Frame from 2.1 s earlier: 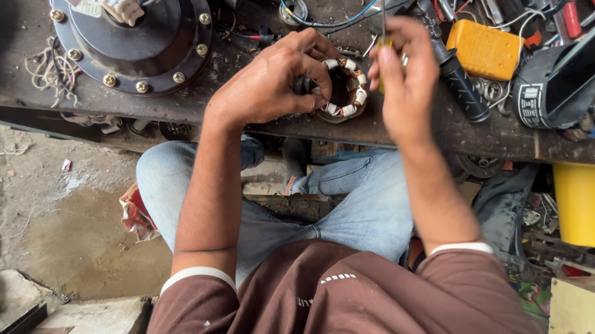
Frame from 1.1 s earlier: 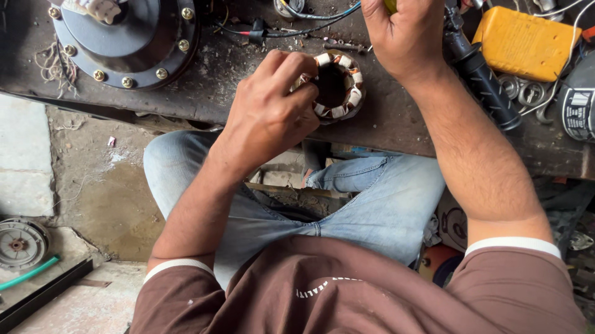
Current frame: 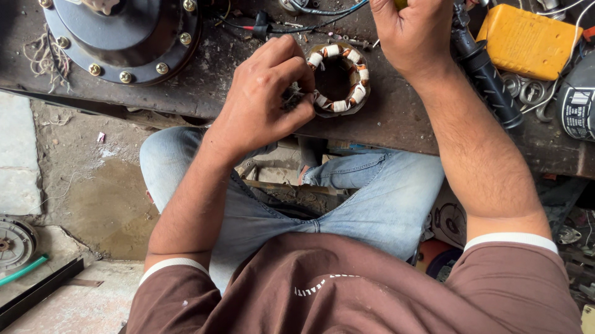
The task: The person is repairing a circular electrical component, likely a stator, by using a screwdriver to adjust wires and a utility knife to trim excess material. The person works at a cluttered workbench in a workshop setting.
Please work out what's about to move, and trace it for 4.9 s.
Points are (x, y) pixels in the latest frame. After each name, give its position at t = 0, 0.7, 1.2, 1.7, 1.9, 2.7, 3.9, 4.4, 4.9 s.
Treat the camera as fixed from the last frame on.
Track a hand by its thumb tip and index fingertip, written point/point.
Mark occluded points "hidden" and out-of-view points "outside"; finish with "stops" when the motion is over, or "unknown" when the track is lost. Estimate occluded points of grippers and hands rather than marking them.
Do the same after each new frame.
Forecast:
circular stator with copper windings: (335, 80) (337, 79) (338, 81) (335, 78) (336, 79) (339, 82) (339, 81) (351, 71) (349, 68)
yellow-handled screwdriver: (401, 4) (400, 4) (400, 5) (398, 2) (397, 1) (400, 6) outside outside outside
left hand: (308, 102)/(300, 88) (316, 105)/(304, 91) (306, 108)/(304, 91) (305, 105)/(301, 90) (307, 104)/(302, 91) (314, 113)/(309, 94) (311, 112)/(307, 92) (327, 101)/(319, 85) (326, 98)/(323, 81)

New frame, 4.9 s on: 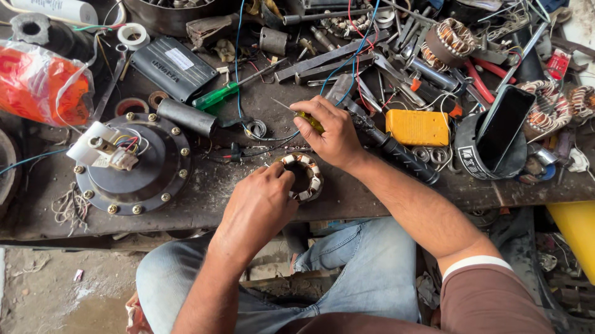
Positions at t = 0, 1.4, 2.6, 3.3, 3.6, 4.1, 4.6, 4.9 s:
circular stator with copper windings: (299, 177) (299, 177) (297, 177) (287, 182) stops
yellow-handled screwdriver: (303, 116) (303, 116) (304, 116) (337, 183) (327, 209) (303, 215) (298, 214) (306, 206)
left hand: (289, 200)/(284, 190) (284, 195)/(279, 186) (282, 196)/(277, 186) (267, 193)/(265, 182) (260, 195)/(261, 171) (264, 197)/(275, 174) (264, 197)/(267, 177) (268, 199)/(275, 174)
right hand: (296, 118)/(295, 106) (296, 118)/(295, 107) (296, 119)/(296, 107) (327, 181)/(327, 168) (319, 205)/(321, 196) (296, 213)/(293, 202) (292, 213)/(289, 202) (302, 208)/(301, 198)

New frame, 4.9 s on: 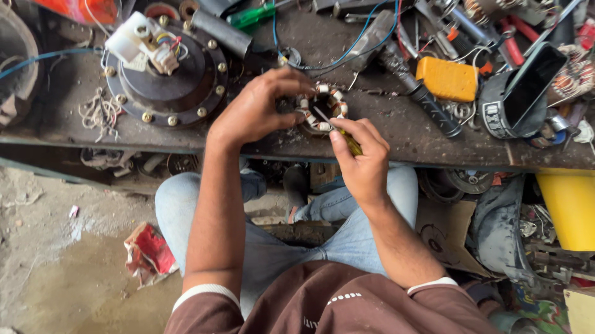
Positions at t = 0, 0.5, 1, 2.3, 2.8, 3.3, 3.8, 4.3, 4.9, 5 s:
yellow-handled screwdriver: (340, 132) (370, 123) (362, 121) (337, 166) (340, 160) (342, 159) (341, 160) (344, 157) (350, 149) (350, 147)
left hand: (301, 121)/(314, 93) (306, 128)/(312, 118) (317, 125)/(313, 117) (326, 127)/(327, 122) (321, 126)/(323, 119) (314, 128)/(317, 121) stops
right hand: (335, 133)/(336, 122) (367, 127)/(373, 118) (359, 126)/(368, 112) (333, 166)/(337, 150) (337, 162)/(339, 147) (341, 163)/(341, 147) (338, 162)/(341, 147) (339, 159)/(341, 144) (347, 151)/(344, 139) (348, 150)/(344, 138)

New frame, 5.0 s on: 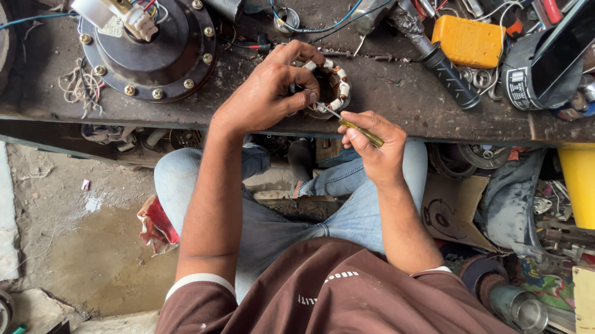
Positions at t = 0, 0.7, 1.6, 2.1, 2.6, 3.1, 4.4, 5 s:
circular stator with copper windings: (322, 87) (325, 85) (333, 74) (333, 74) (335, 73) (333, 76) (343, 78) (344, 76)
yellow-handled screwdriver: (351, 126) (377, 78) outside outside outside outside outside outside
left hand: (309, 102)/(311, 96) (309, 100)/(303, 90) (312, 100)/(312, 82) (316, 100)/(319, 87) (310, 97)/(313, 85) (308, 102)/(314, 91) (337, 109)/(340, 98) (332, 111)/(336, 99)
right hand: (349, 130)/(345, 116) (385, 85)/(379, 72) outside outside outside outside outside outside

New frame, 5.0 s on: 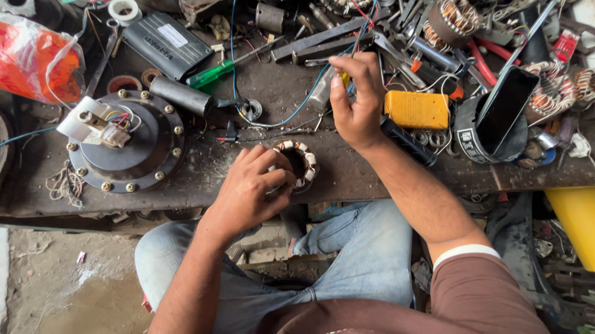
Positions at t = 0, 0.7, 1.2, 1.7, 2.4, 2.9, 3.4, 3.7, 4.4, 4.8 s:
circular stator with copper windings: (293, 165) (292, 167) (291, 167) (291, 168) (292, 169) (281, 174) (275, 176) (276, 176) (282, 179) (293, 184)
yellow-handled screwdriver: (348, 71) (323, 88) (317, 92) (315, 95) (313, 96) (305, 111) (295, 153) (296, 155) (303, 127) (302, 135)
left hand: (287, 196)/(288, 186) (286, 196)/(287, 187) (291, 195)/(291, 185) (292, 190)/(292, 178) (298, 208)/(292, 144) (284, 206)/(271, 140) (278, 205)/(258, 127) (279, 206)/(259, 128) (287, 210)/(275, 167) (309, 219)/(301, 177)
right hand: (335, 81)/(333, 64) (316, 95)/(308, 83) (313, 98)/(303, 88) (310, 99)/(300, 89) (303, 102)/(298, 91) (294, 118)/(296, 114) (291, 168)/(278, 162) (293, 174)/(284, 169) (299, 131)/(300, 129) (288, 137)/(290, 132)

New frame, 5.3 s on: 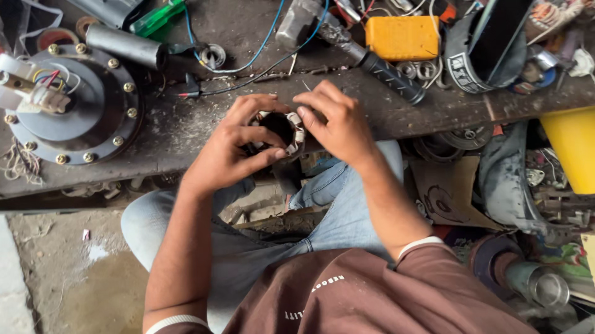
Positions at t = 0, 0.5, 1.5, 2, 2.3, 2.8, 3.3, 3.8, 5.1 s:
circular stator with copper windings: (276, 135) (276, 134) (266, 136) (265, 141) (261, 142) (274, 141) stops
orange and black utility knife: (437, 5) (437, 5) (447, 1) (417, 48) (397, 79) (359, 140) (315, 213) (305, 213) (328, 197)
left hand: (283, 160)/(282, 147) (283, 161)/(275, 148) (277, 136)/(265, 130) (274, 152)/(274, 137) (280, 153)/(279, 143) (280, 156)/(281, 146) (281, 158)/(270, 153) (279, 155)/(270, 150) (275, 163)/(272, 156)
right hand: (298, 110)/(297, 100) (310, 102)/(315, 80) (412, 4)/outside unknown

